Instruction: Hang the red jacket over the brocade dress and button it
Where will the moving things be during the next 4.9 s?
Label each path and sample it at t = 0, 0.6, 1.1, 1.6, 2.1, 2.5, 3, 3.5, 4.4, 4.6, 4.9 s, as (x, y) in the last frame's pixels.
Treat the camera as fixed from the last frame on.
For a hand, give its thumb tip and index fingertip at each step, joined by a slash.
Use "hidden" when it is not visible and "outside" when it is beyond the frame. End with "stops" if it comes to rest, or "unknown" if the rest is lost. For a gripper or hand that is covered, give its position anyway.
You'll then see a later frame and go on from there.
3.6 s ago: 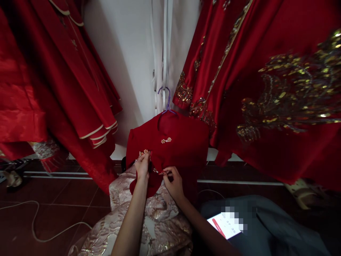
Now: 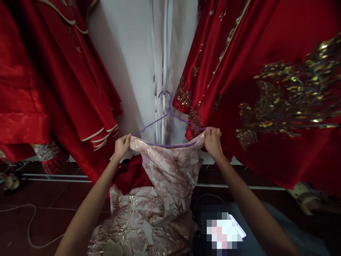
red jacket with jeweled buttons: (131, 174) (131, 174) (131, 174) (131, 174) (131, 174) (131, 174) (131, 174) (131, 174) (127, 174) (129, 165) (148, 167)
left hand: (132, 138)/(130, 145) (142, 149)/(143, 149) (155, 147)/(160, 147) (157, 148)/(162, 148) (155, 149)/(159, 148) (157, 148)/(161, 149) (143, 146)/(144, 145) (133, 144)/(134, 144) (126, 154)/(125, 155) (134, 128)/(133, 131) (155, 119)/(154, 121)
right hand: (207, 131)/(205, 131) (202, 158)/(200, 156) (220, 133)/(218, 132) (220, 129)/(218, 128) (224, 130)/(222, 130) (221, 127)/(218, 126) (206, 125)/(205, 123) (205, 122)/(205, 117) (201, 124)/(203, 119) (201, 125)/(205, 119) (201, 129)/(202, 120)

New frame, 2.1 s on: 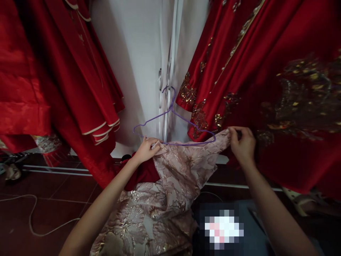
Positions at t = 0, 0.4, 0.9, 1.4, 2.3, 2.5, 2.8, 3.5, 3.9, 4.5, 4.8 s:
red jacket with jeweled buttons: (144, 174) (144, 174) (144, 174) (144, 174) (131, 171) (136, 162) (158, 166) (154, 161) (148, 158) stops
pale pink brocade dress: (161, 196) (162, 195) (168, 199) (165, 198) (164, 198) (165, 198) (168, 201) (163, 199) stops
left hand: (159, 146)/(164, 145) (161, 146)/(165, 146) (147, 142)/(147, 142) (137, 140)/(137, 141) (129, 150)/(127, 152) (138, 124)/(137, 127) (161, 116)/(160, 118) (154, 121)/(152, 124) (157, 127)/(153, 129) (157, 128)/(151, 131) (153, 127)/(148, 129)
right hand: (232, 130)/(230, 129) (230, 126)/(227, 125) (215, 124)/(213, 121) (213, 121)/(214, 115) (208, 123)/(211, 117) (209, 123)/(213, 117) (209, 128)/(211, 119) (175, 142)/(165, 143) (174, 135)/(173, 129) (182, 136)/(176, 137) (170, 139)/(167, 141)

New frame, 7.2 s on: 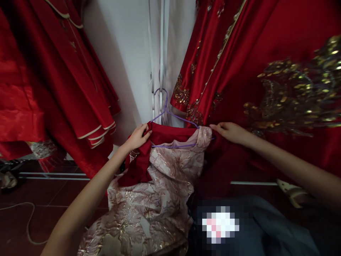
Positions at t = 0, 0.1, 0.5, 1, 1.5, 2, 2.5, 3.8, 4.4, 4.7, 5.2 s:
red jacket with jeweled buttons: (168, 135) (168, 135) (168, 135) (168, 133) (169, 139) (170, 143) (170, 146) (168, 144) (167, 148) stops
left hand: (151, 132)/(148, 134) (152, 133)/(149, 134) (151, 134)/(149, 134) (151, 134)/(150, 134) (145, 138)/(143, 134) (162, 149)/(165, 144) (160, 148)/(160, 146) (167, 158)/(173, 151) (163, 175)/(168, 171) (152, 159)/(153, 158) (148, 158)/(146, 153)
right hand: (212, 125)/(216, 133) (214, 119)/(211, 128) (211, 130)/(214, 131) (216, 117)/(218, 116) (169, 146)/(171, 145) (167, 151)/(165, 148) (168, 151)/(167, 145) (168, 152)/(169, 140) (180, 160)/(184, 153) (157, 156)/(155, 152) (153, 158)/(152, 152)

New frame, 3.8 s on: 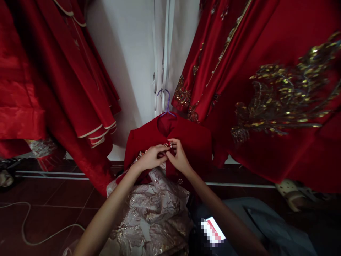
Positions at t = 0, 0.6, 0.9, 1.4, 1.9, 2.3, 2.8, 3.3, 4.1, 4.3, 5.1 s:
red jacket with jeweled buttons: (168, 145) (167, 149) (169, 149) (168, 150) (168, 151) (168, 151) (168, 149) (167, 150) (166, 150) stops
left hand: (167, 158)/(173, 152) (162, 176)/(168, 172) (152, 160)/(153, 158) (147, 159)/(146, 154) (148, 159)/(145, 153) (147, 158)/(145, 153) (147, 158)/(147, 154) (143, 163)/(142, 158) (148, 174)/(147, 171) (147, 173)/(146, 172) (146, 175)/(144, 171)
right hand: (168, 153)/(169, 141) (181, 161)/(184, 154) (157, 156)/(156, 153) (153, 158)/(152, 153) (152, 157)/(153, 150) (152, 156)/(152, 150) (152, 155)/(152, 150) (158, 156)/(156, 154) (164, 176)/(169, 177) (152, 171)/(157, 171) (149, 171)/(151, 172)

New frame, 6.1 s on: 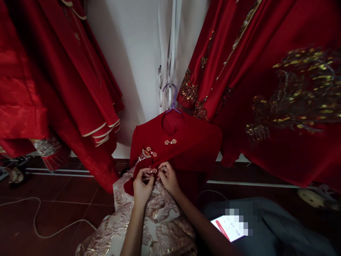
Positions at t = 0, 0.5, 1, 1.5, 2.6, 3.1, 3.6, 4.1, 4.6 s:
red jacket with jeweled buttons: (173, 151) (173, 152) (173, 152) (173, 151) (175, 151) (180, 150) (181, 153) (172, 131) (142, 172)
pale pink brocade dress: (153, 218) (153, 218) (153, 218) (153, 218) (153, 218) (153, 218) (153, 218) (153, 218) (163, 194)
left hand: (152, 175)/(150, 170) (153, 173)/(151, 172) (153, 174)/(154, 171) (152, 155)/(152, 153) (165, 149)/(166, 146) (175, 142)/(175, 141) (161, 133)/(163, 125) (136, 133)/(138, 131) (137, 139)/(134, 132)
right hand: (159, 172)/(160, 168) (159, 171)/(157, 168) (158, 172)/(157, 168) (166, 172)/(164, 172) (164, 173)/(163, 172) (162, 172)/(161, 171) (173, 127)/(180, 123) (202, 134)/(209, 137) (211, 131)/(207, 130)

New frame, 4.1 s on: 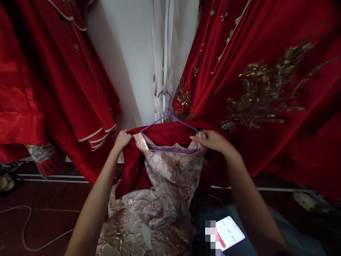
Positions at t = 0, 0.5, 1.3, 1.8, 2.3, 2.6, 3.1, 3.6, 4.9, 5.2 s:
red jacket with jeweled buttons: (160, 135) (131, 174) (127, 172) (127, 172) (127, 172) (127, 172) (127, 172) (127, 172) (127, 174) (123, 164)
left hand: (130, 138)/(133, 136) (131, 143)/(128, 136) (138, 150)/(137, 155) (163, 152)/(164, 153) (162, 154)/(164, 155) (164, 156)/(165, 157) (145, 145)/(147, 146) (131, 142)/(133, 143) (127, 158)/(126, 158) (134, 125)/(133, 130)
right hand: (193, 138)/(199, 141) (200, 135)/(198, 134) (204, 157)/(203, 158) (220, 135)/(220, 135) (225, 137)/(225, 136) (221, 132)/(221, 130) (199, 127)/(198, 125) (200, 125)/(199, 125) (197, 127)/(196, 127) (194, 131)/(195, 132)

